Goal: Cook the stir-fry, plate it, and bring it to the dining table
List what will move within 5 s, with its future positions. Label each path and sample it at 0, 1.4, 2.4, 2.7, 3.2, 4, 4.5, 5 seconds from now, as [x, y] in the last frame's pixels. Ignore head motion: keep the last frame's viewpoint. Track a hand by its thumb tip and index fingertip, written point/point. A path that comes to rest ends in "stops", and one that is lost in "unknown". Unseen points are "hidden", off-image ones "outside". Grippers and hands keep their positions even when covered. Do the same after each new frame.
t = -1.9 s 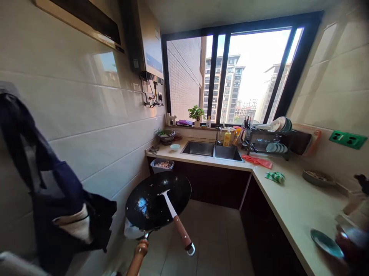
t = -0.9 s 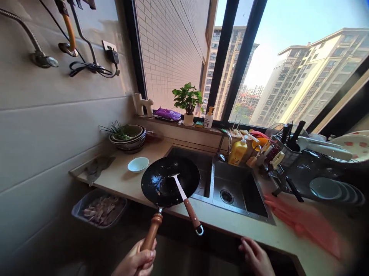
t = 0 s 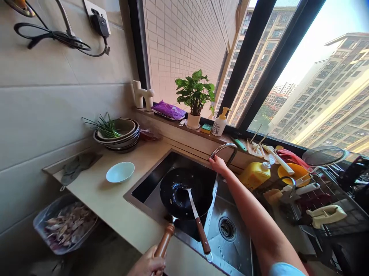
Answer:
black wok with wooden handle: [184, 195] [188, 184] [183, 185] [183, 183] [183, 184] stops
metal spatula with wooden handle: [195, 214] [198, 198] [199, 193] [187, 190] [190, 189] [191, 188] [198, 187] [202, 187]
left hand: [169, 258]/[162, 256] [174, 220]/[170, 218] [150, 202]/[156, 198] [148, 204]/[154, 201] [147, 203]/[152, 201] [148, 203]/[153, 200] [160, 208]/[158, 205] [161, 212]/[163, 208]

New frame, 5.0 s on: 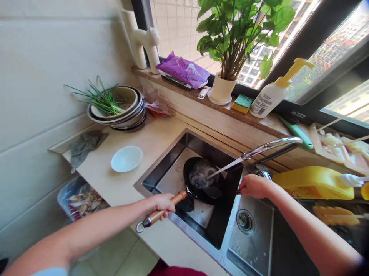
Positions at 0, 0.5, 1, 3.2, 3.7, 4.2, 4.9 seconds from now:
metal spatula with wooden handle: [226, 192] [220, 201] [210, 194] [215, 191] [214, 186] [219, 190] [228, 195]
left hand: [173, 214]/[176, 205] [162, 198]/[170, 192] [161, 191]/[169, 186] [181, 212]/[179, 207] stops
right hand: [243, 192]/[246, 197] [233, 207]/[231, 211] [223, 203]/[219, 203] [224, 195]/[223, 198] [222, 193]/[221, 196] unknown

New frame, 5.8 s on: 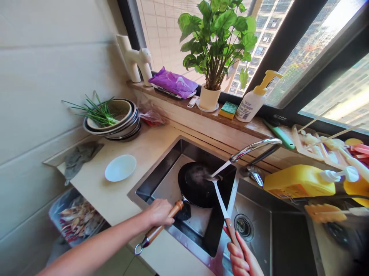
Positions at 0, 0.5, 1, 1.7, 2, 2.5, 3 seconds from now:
metal spatula with wooden handle: [223, 207] [222, 208] [221, 209] [221, 209] [221, 210] [222, 202] [213, 185]
left hand: [172, 219]/[167, 218] [206, 181]/[209, 182] [213, 191]/[213, 189] [202, 173]/[199, 169] [208, 188]/[203, 173] [188, 176]/[187, 173] [180, 209]/[171, 211]

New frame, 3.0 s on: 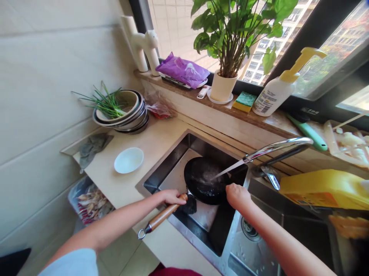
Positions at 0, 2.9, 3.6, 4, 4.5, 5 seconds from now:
black wok with wooden handle: [205, 181] [197, 207] [190, 216] [189, 214] [189, 210] [188, 209]
metal spatula with wooden handle: [222, 184] [241, 227] [203, 216] [202, 224] [201, 222] [202, 221]
left hand: [186, 205]/[177, 206] [178, 269]/[175, 254] outside/[172, 263] stops
right hand: [232, 192]/[229, 195] outside/[272, 252] [218, 251]/[211, 229] [231, 196]/[237, 184] [226, 169]/[227, 168] [216, 198]/[218, 197]

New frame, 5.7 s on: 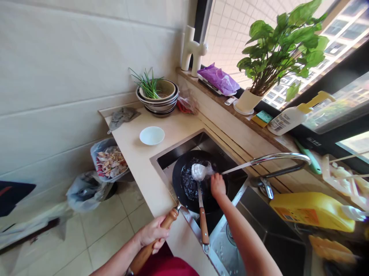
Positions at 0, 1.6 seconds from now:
right hand: [207, 183]/[208, 179] [220, 213]/[210, 208]

